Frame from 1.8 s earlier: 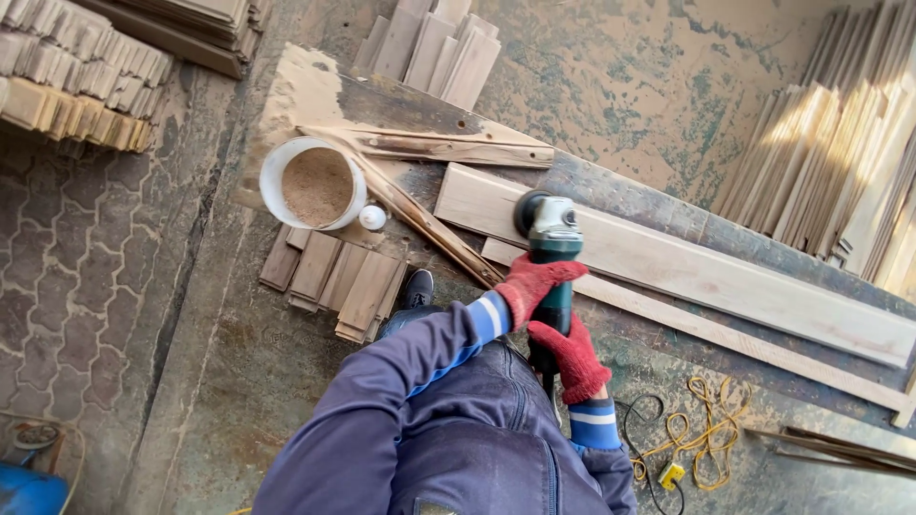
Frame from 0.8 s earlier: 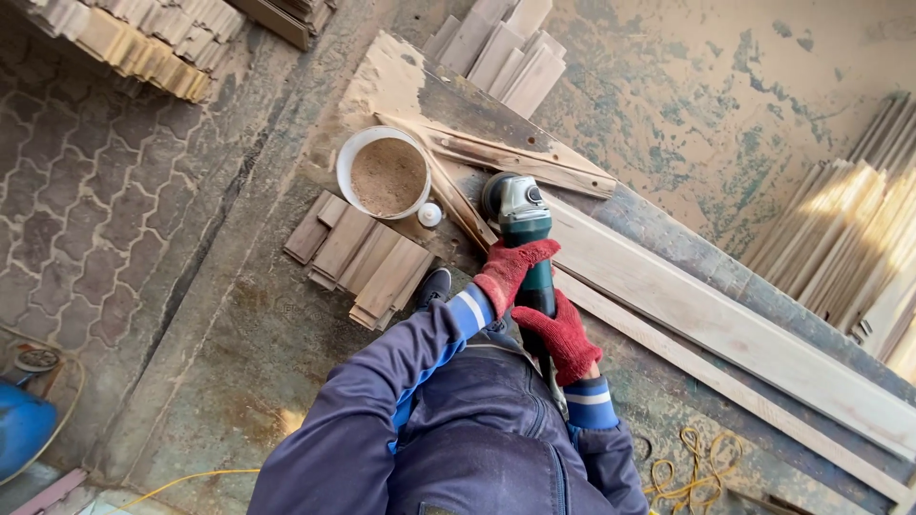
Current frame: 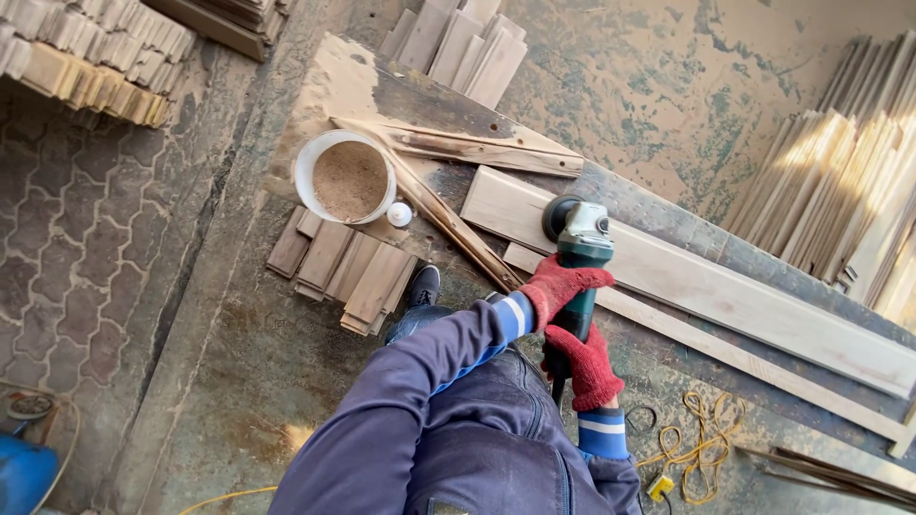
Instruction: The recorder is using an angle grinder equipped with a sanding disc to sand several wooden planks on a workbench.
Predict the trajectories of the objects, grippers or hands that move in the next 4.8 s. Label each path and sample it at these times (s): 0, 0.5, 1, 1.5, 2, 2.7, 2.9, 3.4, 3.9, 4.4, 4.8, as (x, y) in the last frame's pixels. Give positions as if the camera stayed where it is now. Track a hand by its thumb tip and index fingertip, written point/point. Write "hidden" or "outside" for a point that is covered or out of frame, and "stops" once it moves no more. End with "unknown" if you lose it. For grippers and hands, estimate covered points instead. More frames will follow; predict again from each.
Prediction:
green angle grinder with sanding disc: (581, 263) (508, 236) (648, 286) (648, 301) (532, 264) (593, 282) (656, 308) (641, 313) (631, 310) (558, 279) (638, 308)
left hand: (613, 281)/(590, 268) (534, 240)/(515, 237) (675, 308)/(648, 285) (679, 328)/(652, 306) (560, 276)/(541, 265) (618, 294)/(596, 279) (684, 327)/(659, 302) (674, 341)/(648, 317) (657, 330)/(630, 307) (596, 294)/(573, 280) (661, 326)/(636, 305)
right hand: (545, 327)/(559, 330) (493, 313)/(515, 308) (593, 340)/(602, 346) (597, 354)/(605, 359) (509, 336)/(529, 329) (554, 347)/(570, 345) (607, 358)/(615, 364) (593, 369)/(604, 368) (579, 373)/(593, 367) (538, 347)/(556, 337) (593, 355)/(606, 345)

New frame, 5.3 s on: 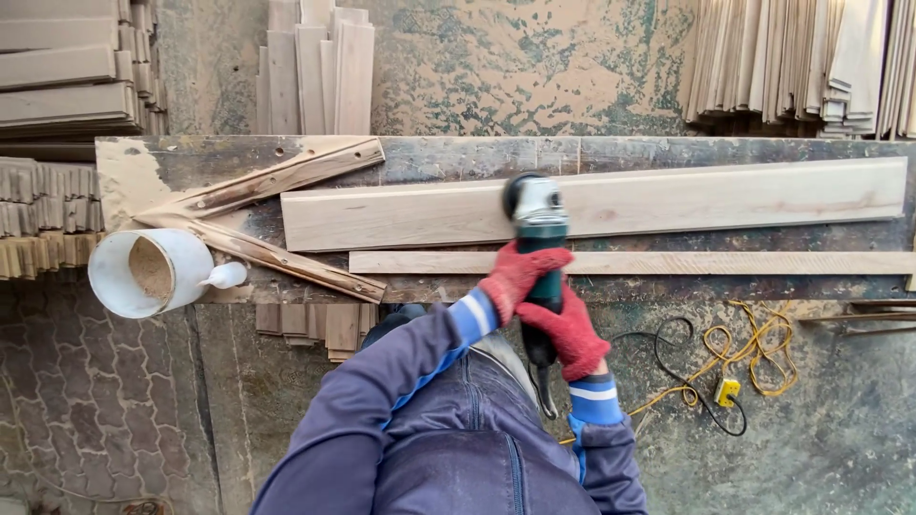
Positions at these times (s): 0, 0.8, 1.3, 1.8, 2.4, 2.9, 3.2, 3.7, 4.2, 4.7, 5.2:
green angle grinder with sanding disc: (541, 245) (558, 237) (567, 237) (549, 242) (413, 254) (582, 255) (532, 256) (366, 272) (484, 260) (580, 263) (447, 272)
left hand: (577, 260)/(557, 245) (593, 247)/(573, 232) (604, 243)/(580, 229) (583, 252)/(563, 236) (441, 247)/(435, 249) (614, 268)/(592, 247) (564, 267)/(548, 251) (401, 265)/(394, 260) (510, 266)/(496, 251) (604, 281)/(588, 258) (479, 279)/(468, 263)
right hand: (519, 304)/(538, 290) (536, 299)/(553, 290) (538, 307)/(555, 291) (524, 305)/(543, 292) (410, 324)/(433, 290) (540, 322)/(558, 308) (507, 322)/(526, 309) (357, 345)/(383, 316) (461, 327)/(483, 310) (542, 325)/(557, 314) (437, 338)/(457, 317)

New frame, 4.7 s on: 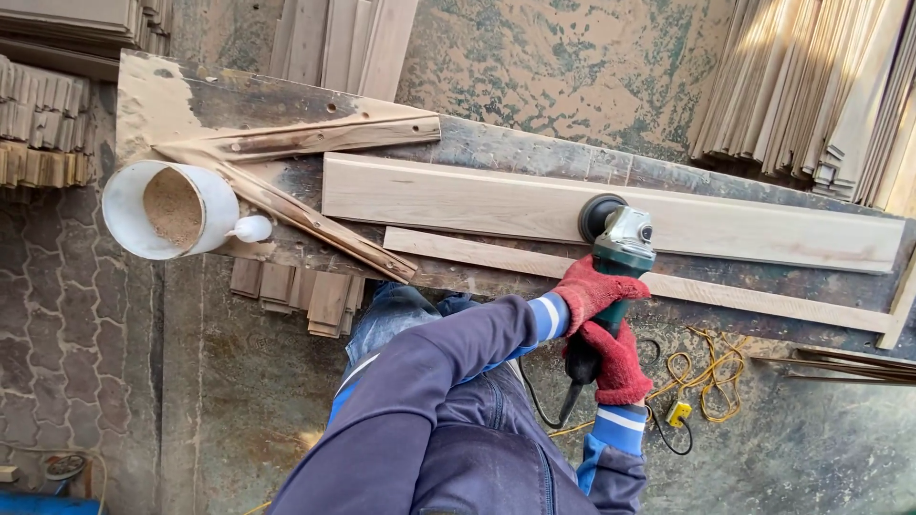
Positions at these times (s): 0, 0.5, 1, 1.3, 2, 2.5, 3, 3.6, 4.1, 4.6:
green angle grinder with sanding disc: (617, 270) (488, 259) (394, 247) (462, 252) (405, 239) (449, 238) (437, 245) (488, 249) (441, 263) (463, 249)
left hand: (637, 291)/(618, 266) (526, 271)/(508, 253) (432, 247)/(418, 243) (481, 253)/(471, 239) (434, 241)/(426, 233) (481, 244)/(468, 226) (467, 247)/(456, 234) (515, 257)/(501, 240) (470, 269)/(458, 254) (490, 252)/(477, 241)
right hand: (575, 325)/(587, 317) (470, 324)/(489, 306) (383, 325)/(407, 296) (428, 319)/(450, 303) (377, 314)/(406, 298) (408, 319)/(432, 304) (416, 318)/(439, 299) (438, 319)/(463, 311) (419, 326)/(442, 310) (436, 322)/(458, 303)

